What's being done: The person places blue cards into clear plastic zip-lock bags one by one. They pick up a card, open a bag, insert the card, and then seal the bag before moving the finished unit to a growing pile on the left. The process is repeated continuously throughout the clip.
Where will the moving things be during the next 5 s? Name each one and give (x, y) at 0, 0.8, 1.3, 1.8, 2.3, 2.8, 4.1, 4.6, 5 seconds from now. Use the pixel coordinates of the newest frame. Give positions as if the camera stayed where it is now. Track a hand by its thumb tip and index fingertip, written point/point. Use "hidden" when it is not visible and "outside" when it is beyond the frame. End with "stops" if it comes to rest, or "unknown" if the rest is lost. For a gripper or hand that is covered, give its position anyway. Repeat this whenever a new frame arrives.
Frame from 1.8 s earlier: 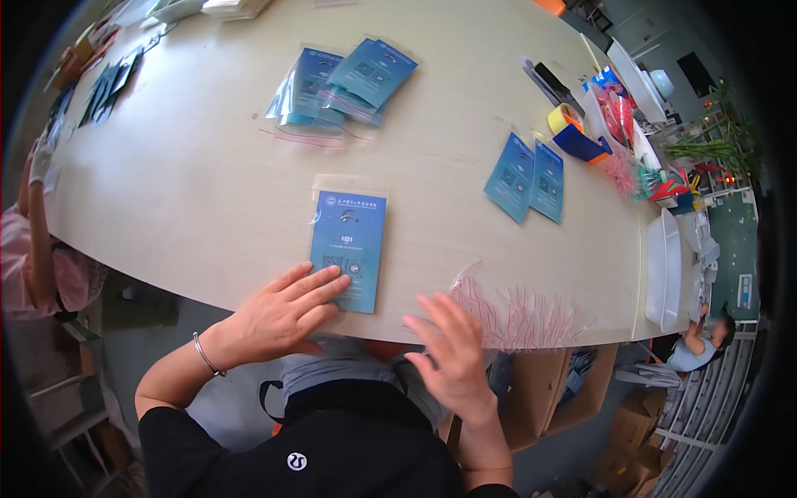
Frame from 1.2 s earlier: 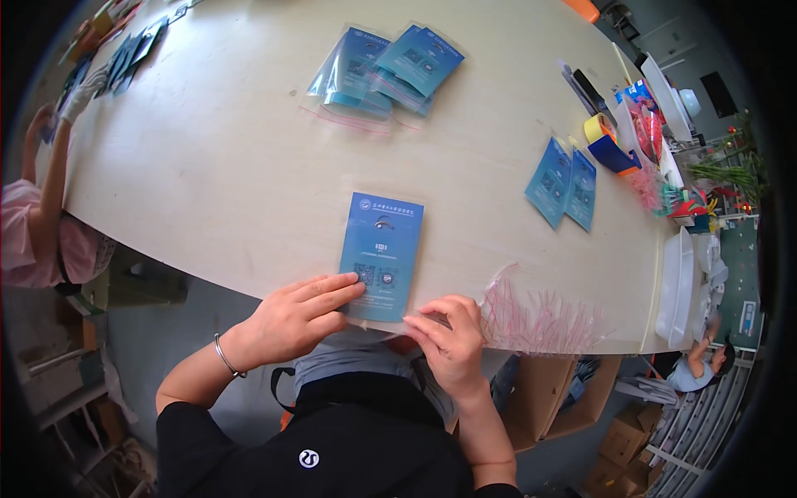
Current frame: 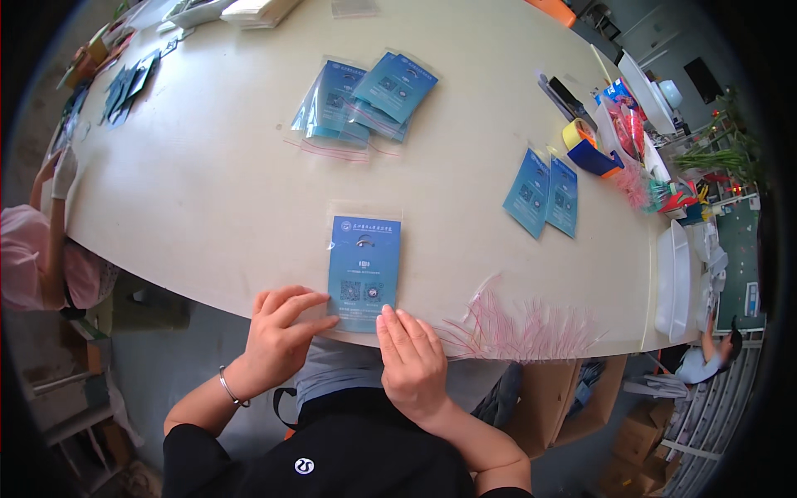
blue card in clear bag: (364, 271) (515, 180) stops
blue card in clear bag: (400, 85) (368, 234) (377, 257) (376, 252) (372, 249) (369, 286) (374, 277) (470, 192) (499, 185)
blue card in clear bag: hidden (397, 94) (397, 94) (397, 94) (397, 94) (397, 94) (397, 94) (397, 92) (361, 235)
thin red-lined peel strip: hidden hidden (393, 327) (377, 368) (586, 339) hidden hidden hidden hidden
left hand: (310, 325)/(331, 320) (373, 300)/(376, 243) (380, 311)/(387, 250) (376, 304)/(385, 245) (358, 335)/(368, 276) (338, 342)/(330, 336) (331, 329)/(339, 325) (383, 133)/(394, 94) (370, 309)/(377, 259)
right hand: (387, 343)/(385, 318) (450, 281)/(455, 249) (430, 336)/(431, 323) (398, 389)/(404, 383) (581, 357)/(581, 357) (401, 352)/(391, 340) (404, 327)/(411, 322) (480, 257)/(482, 229) (434, 299)/(429, 265)

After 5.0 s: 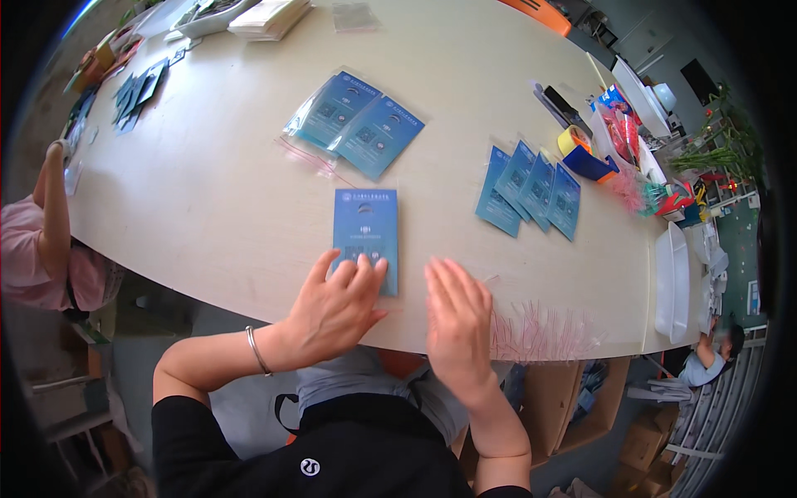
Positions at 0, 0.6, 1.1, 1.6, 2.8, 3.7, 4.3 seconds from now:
blue card in clear bag: (365, 240) (375, 260) (373, 253) (375, 289) (377, 285) (373, 280) (475, 192)
thin red-lined peel strip: hidden (384, 333) (609, 346) hidden hidden hidden hidden
left hand: (374, 311)/(380, 263) (363, 321)/(389, 284) (364, 326)/(384, 288) (347, 344)/(365, 329) (337, 339)/(329, 335) (353, 351)/(382, 327) (376, 197)/(382, 153)
right hand: (435, 300)/(430, 267) (402, 339)/(409, 339) (604, 356)/(604, 359) (418, 358)/(406, 338) (398, 346)/(412, 344) (404, 332)/(417, 314) (464, 254)/(493, 225)

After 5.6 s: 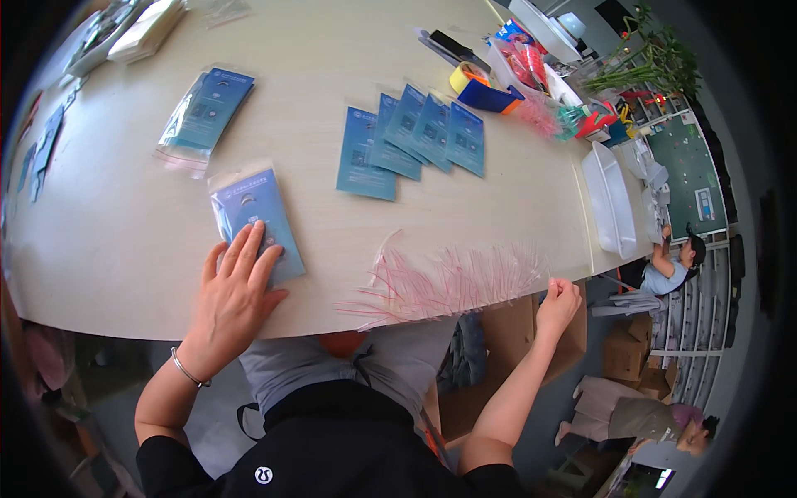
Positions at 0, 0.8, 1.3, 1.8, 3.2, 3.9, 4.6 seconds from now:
blue card in clear bag: (257, 227) (269, 272) (269, 273) (269, 273) (354, 147) stops
blue card in clear bag: (214, 107) (214, 107) (214, 107) (214, 107) (260, 254) (256, 248) (269, 268)
thin red-lined peel strip: hidden hidden hidden hidden (292, 323) (549, 261) hidden
left hand: (272, 295)/(277, 242) (260, 350)/(251, 335) (254, 336)/(244, 333) (254, 333)/(243, 332) (279, 299)/(289, 261) (276, 305)/(288, 262) (281, 341)/(277, 308)
right hand: (552, 280)/(554, 283) (315, 337)/(314, 330) (312, 326)/(326, 322) (314, 324)/(327, 322) (321, 311)/(318, 300) (544, 279)/(546, 282) (323, 330)/(307, 315)

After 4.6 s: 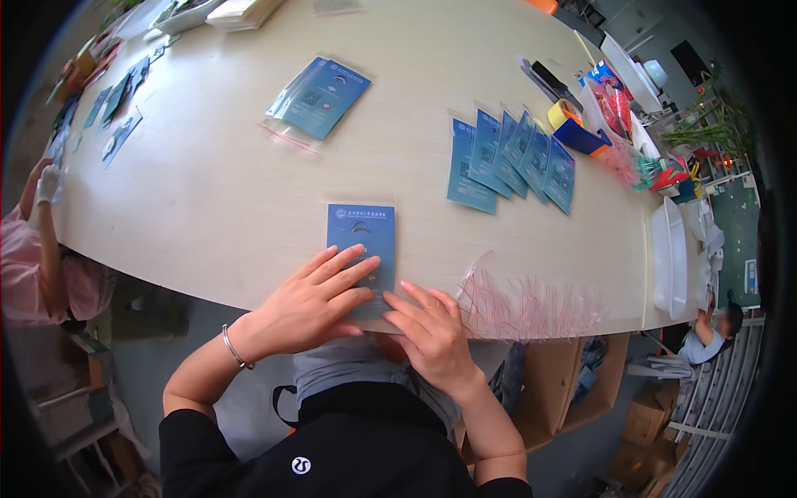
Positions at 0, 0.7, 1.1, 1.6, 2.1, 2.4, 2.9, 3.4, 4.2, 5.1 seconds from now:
blue card in clear bag: (361, 260) (363, 267) (364, 266) (357, 259) (457, 180) stops
blue card in clear bag: (326, 98) (326, 98) (326, 98) (326, 98) (342, 160) (359, 220) (355, 229) (357, 230) (356, 264) (355, 263)
thin red-lined peel strip: hidden hidden hidden hidden hidden (368, 296) (373, 309) (607, 312) hidden hidden
left hand: (354, 333)/(360, 300) (331, 325)/(320, 317) (325, 321)/(316, 319) (338, 334)/(363, 309) (350, 237)/(353, 182) (358, 291)/(375, 258) (353, 300)/(384, 271) (353, 301)/(383, 270) (323, 332)/(325, 315) (317, 318)/(311, 313)
right hand: (398, 331)/(388, 314) (392, 328)/(405, 327) (392, 320)/(404, 322) (380, 325)/(378, 297) (440, 248)/(445, 215) (401, 304)/(391, 282) (388, 326)/(395, 321) (601, 328)/(603, 329) (385, 334)/(389, 322) (384, 317)/(399, 312)

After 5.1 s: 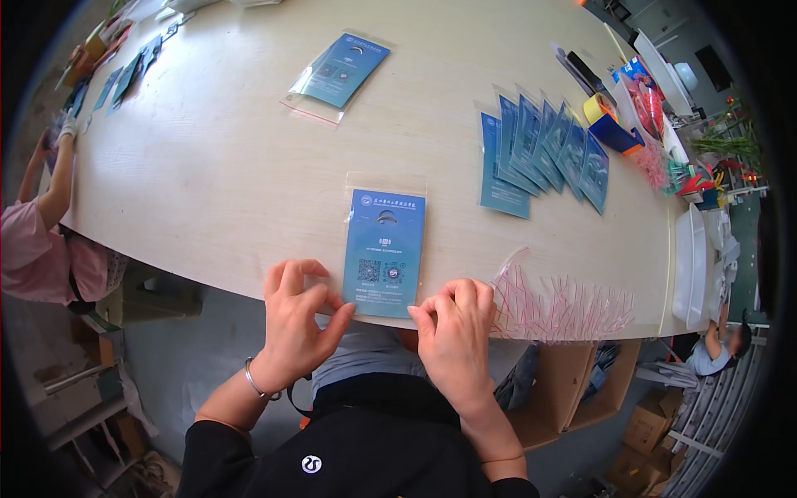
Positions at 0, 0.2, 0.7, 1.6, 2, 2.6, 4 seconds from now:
blue card in clear bag: (384, 253) (379, 251) (409, 200) (481, 181) (489, 178) stops
blue card in clear bag: (342, 70) (342, 70) (342, 70) (362, 250) (364, 219) (372, 211) (386, 249)
thin red-lined peel strip: hidden hidden hidden hidden (390, 296) (644, 321) hidden
left hand: (340, 309)/(334, 304) (343, 309)/(351, 292) (328, 178)/(336, 119) (373, 352)/(389, 288) (387, 320)/(396, 253) (369, 305)/(393, 249) (344, 312)/(336, 303)
right hand: (410, 310)/(427, 306) (413, 306)/(428, 297) (439, 274)/(435, 237) (496, 251)/(505, 217) (417, 295)/(420, 285) (634, 333)/(634, 335) (409, 313)/(423, 314)

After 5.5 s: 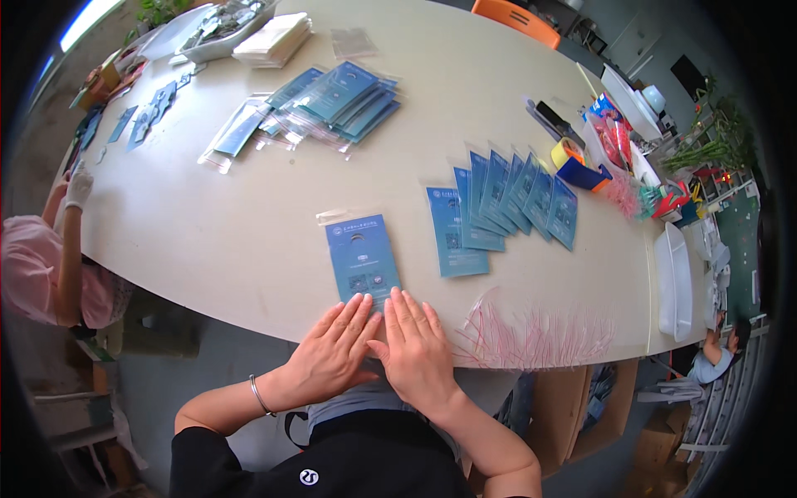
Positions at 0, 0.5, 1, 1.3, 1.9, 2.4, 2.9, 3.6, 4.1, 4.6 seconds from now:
blue card in clear bag: (362, 263) (507, 214) (510, 221) stops
stack of bagged blue cards: (330, 103) (330, 103) (339, 110) (331, 182) (322, 201) (300, 192) stops
blue card in clear bag: hidden hidden hidden hidden hidden (392, 209) (402, 270) (381, 268) (383, 269) (389, 295)
thin red-lined peel strip: hidden hidden hidden hidden hidden hidden (415, 336) (415, 375) (600, 342) hidden
left hand: (372, 364)/(377, 312) (291, 114)/(271, 91) (331, 118)/(315, 103) (325, 202)/(304, 169) (367, 261)/(377, 227) (405, 272)/(413, 240) (408, 329)/(435, 292) (383, 324)/(408, 289) (369, 344)/(385, 306) (360, 358)/(365, 345)
right hand: (371, 339)/(393, 298) (448, 257)/(491, 221) (339, 111)/(372, 90) (340, 195)/(367, 154) (410, 266)/(419, 214) (440, 327)/(457, 284) (453, 333)/(452, 314) (458, 378)/(468, 375) (599, 362)/(600, 358) (419, 364)/(412, 343)

